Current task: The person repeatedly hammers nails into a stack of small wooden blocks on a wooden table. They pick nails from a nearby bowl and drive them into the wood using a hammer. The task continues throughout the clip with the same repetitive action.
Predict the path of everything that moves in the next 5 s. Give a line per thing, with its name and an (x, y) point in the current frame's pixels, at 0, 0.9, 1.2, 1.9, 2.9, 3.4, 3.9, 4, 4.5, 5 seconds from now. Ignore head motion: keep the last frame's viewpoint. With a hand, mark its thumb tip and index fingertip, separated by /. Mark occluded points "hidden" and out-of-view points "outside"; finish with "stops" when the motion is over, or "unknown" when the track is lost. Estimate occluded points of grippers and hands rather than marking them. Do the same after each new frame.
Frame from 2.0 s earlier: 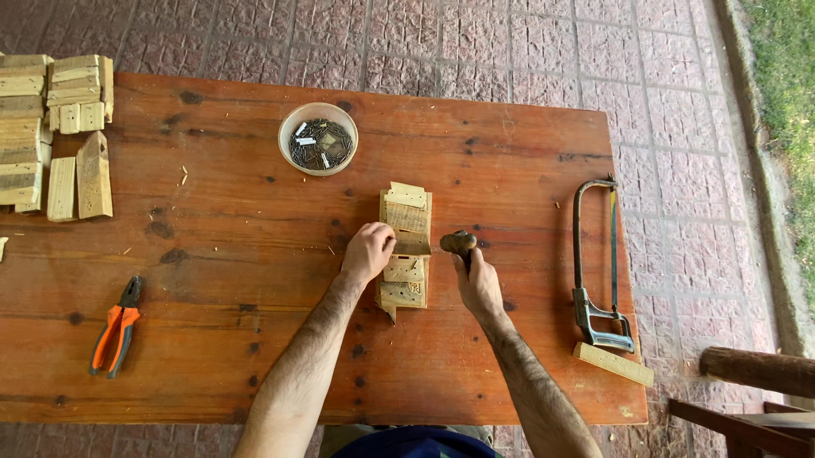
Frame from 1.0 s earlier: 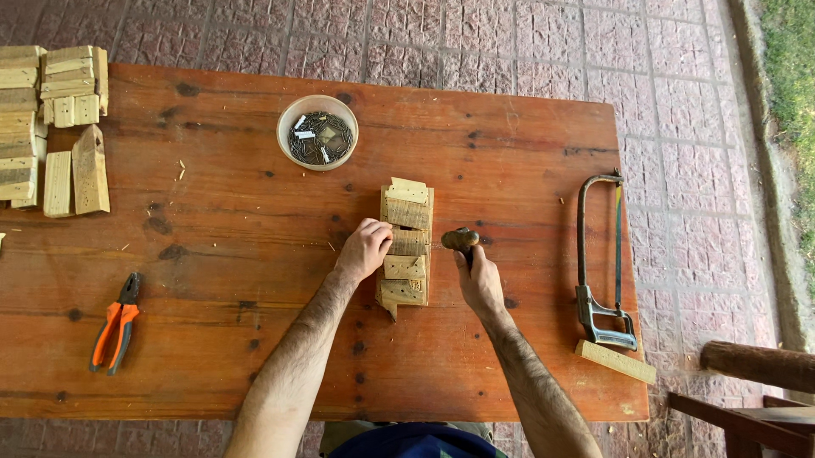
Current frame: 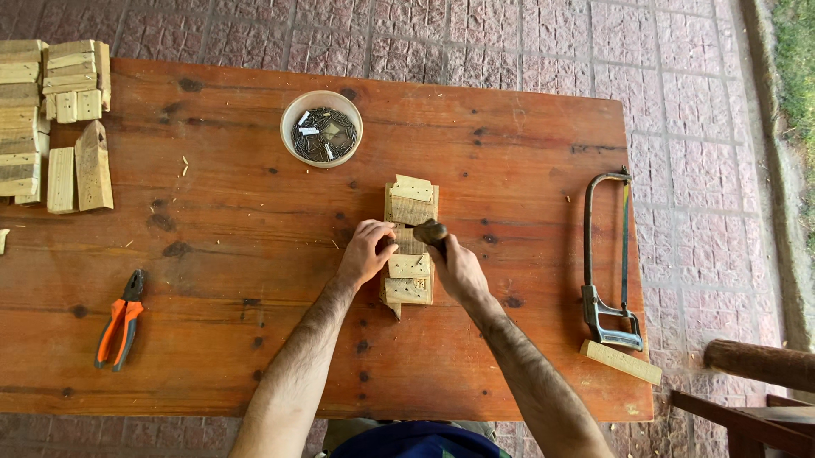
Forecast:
ball-peen hammer: (437, 240) (410, 241) (409, 241) (413, 239) (462, 238) (467, 252) (471, 257) (473, 259) (478, 264) (476, 266)
left hand: (397, 245)/(394, 238) (401, 246)/(395, 228) (400, 246)/(394, 228) (400, 246)/(396, 227) (397, 249)/(398, 229) (399, 246)/(399, 226) (418, 264)/(421, 250) (419, 265)/(421, 253) (418, 263)/(417, 258) (418, 259)/(426, 251)
right hand: (429, 248)/(441, 252) (405, 251)/(417, 247) (407, 251)/(417, 247) (409, 250)/(421, 246) (453, 242)/(463, 252) (461, 254)/(468, 266) (466, 258)/(472, 272) (466, 261)/(475, 273) (471, 267)/(478, 280) (469, 270)/(476, 281)

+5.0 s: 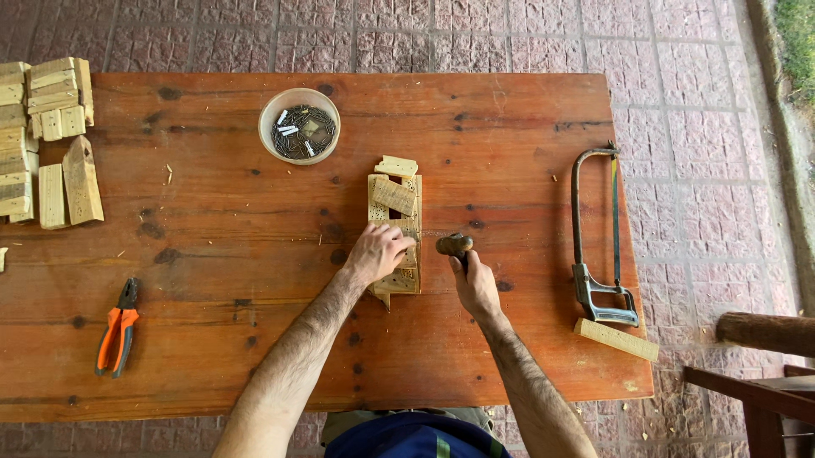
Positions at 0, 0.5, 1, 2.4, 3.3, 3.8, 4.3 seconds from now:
left hand: (404, 250)/(410, 241) (404, 252)/(403, 248) (406, 241)/(411, 240) (398, 212)/(400, 217) (407, 230)/(411, 230) (411, 227)/(413, 225) (413, 228)/(413, 226)
right hand: (452, 257)/(462, 268) (453, 253)/(458, 267) (461, 247)/(455, 258) (467, 244)/(459, 258) stops

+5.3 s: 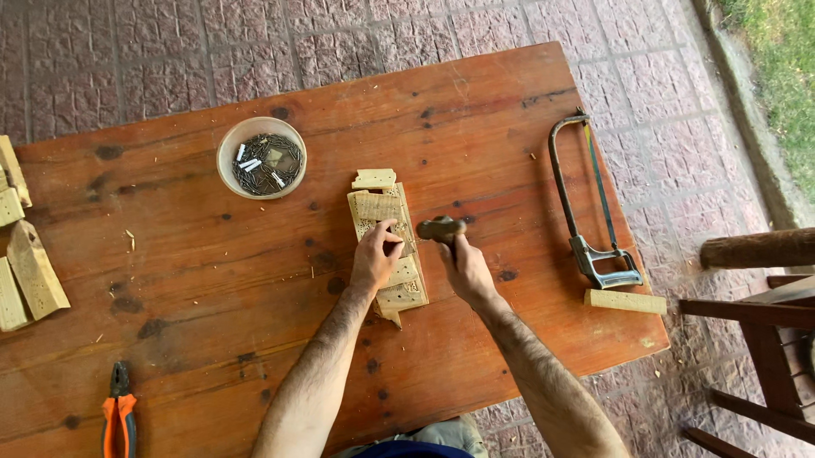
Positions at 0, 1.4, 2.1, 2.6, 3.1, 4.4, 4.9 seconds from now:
ball-peen hammer: (446, 238) (418, 242) (417, 247) (422, 248) (416, 245) (418, 274) (429, 265)
left hand: (403, 246)/(398, 222) (398, 258)/(389, 235) (398, 262)/(390, 235) (399, 263)/(390, 236) stops
right hand: (442, 244)/(449, 251) (415, 254)/(427, 252) (414, 260)/(424, 255) (417, 258)/(427, 251) (415, 259)/(424, 254) (417, 288)/(427, 280) (425, 278)/(439, 275)

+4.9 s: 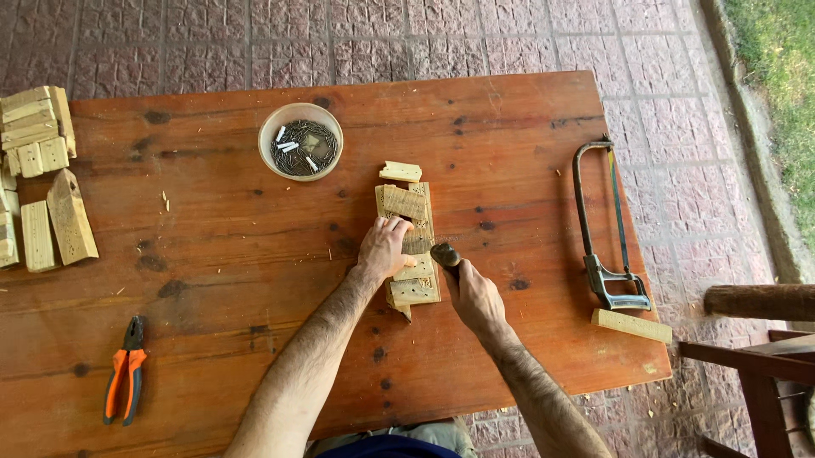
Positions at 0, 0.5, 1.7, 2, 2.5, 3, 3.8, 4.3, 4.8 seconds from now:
ball-peen hammer: (450, 262) (467, 252) (464, 247) (464, 249) (461, 249) (459, 248) (468, 246) (476, 250) (451, 186)
left hand: (415, 264)/(411, 229) (402, 233)/(398, 225) (392, 224)/(400, 201) (375, 225)/(388, 201) (393, 223)/(396, 203) (392, 221)/(397, 205) (331, 166)/(332, 161) (323, 152)/(327, 141) (328, 152)/(331, 144)
right hand: (444, 273)/(458, 273) (464, 259)/(473, 265) (457, 257)/(469, 248) (457, 261)/(469, 251) (456, 261)/(468, 251) (453, 261)/(465, 251) (464, 256)/(473, 254) (470, 258)/(479, 258) (441, 193)/(452, 196)

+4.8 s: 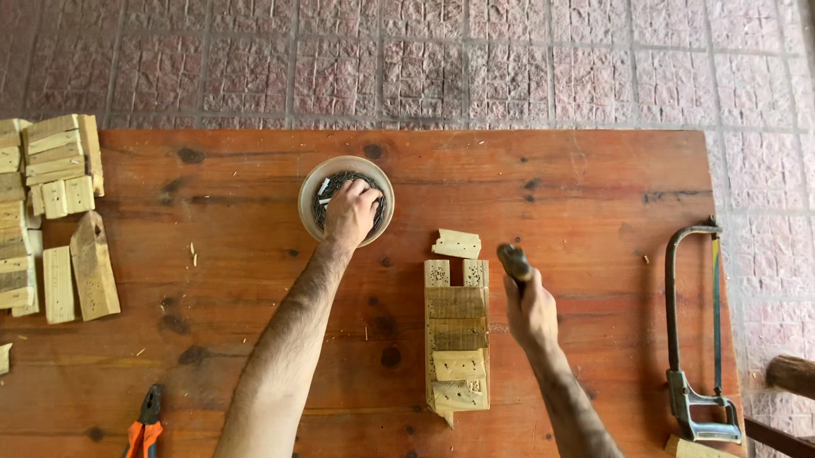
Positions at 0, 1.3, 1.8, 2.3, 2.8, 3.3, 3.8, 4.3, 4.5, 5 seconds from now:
ball-peen hammer: (518, 270) (468, 215) (467, 215) (468, 215) (464, 214) (508, 294) (514, 325) (516, 328) (518, 330) (528, 341)
small metal nail: hidden hidden hidden hidden (389, 198) (428, 326) (441, 360) (433, 360) (436, 356) (444, 350)
left hand: (376, 204)/(380, 196) (377, 210)/(379, 204) (372, 211)/(374, 205) (375, 216)/(373, 214) (390, 207)/(387, 207) (431, 329)/(433, 329) (444, 366)/(444, 363) (436, 364)/(436, 363) (437, 360)/(437, 361) (440, 348)/(440, 348)
right hand: (506, 278)/(518, 281) (463, 225)/(477, 227) (462, 226)/(477, 227) (462, 226)/(476, 228) (461, 228)/(475, 230) (500, 309)/(509, 309) (509, 345)/(528, 335) (507, 342)/(528, 332) (508, 343)/(529, 335) (450, 351)/(444, 344)

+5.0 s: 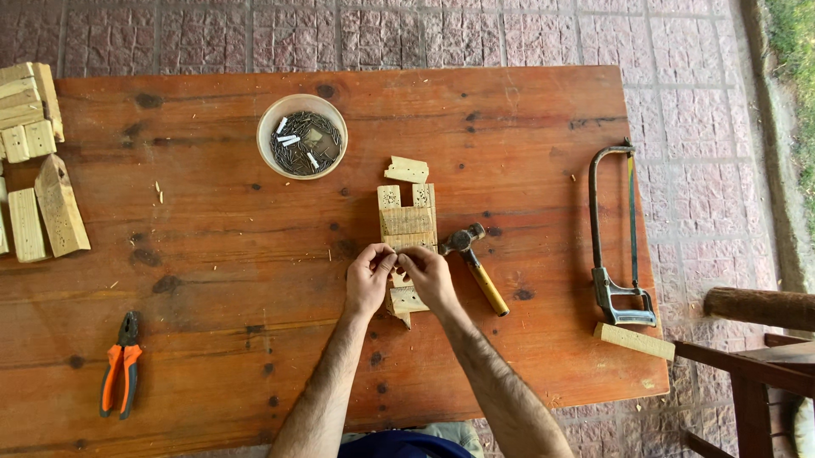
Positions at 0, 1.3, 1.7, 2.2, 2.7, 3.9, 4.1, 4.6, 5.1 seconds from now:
ball-peen hammer: (476, 263) (476, 263) (468, 251) (476, 241) (415, 225) (432, 215) (431, 217) (430, 218) (421, 217)
small metal nail: (397, 256) (393, 215) stops
left hand: (393, 253)/(393, 253) (393, 220)/(392, 218) (395, 221)/(394, 219) (392, 223)/(393, 222) (391, 223)/(390, 222) (390, 219)/(393, 214) (391, 221)/(393, 219) stops
right hand: (402, 256)/(398, 253) (400, 217)/(400, 203) (458, 259)/(482, 238) (469, 246)/(477, 245) (412, 235)/(423, 232) (430, 222)/(440, 224) (429, 224)/(440, 226) (428, 224)/(438, 226) (416, 224)/(428, 225)

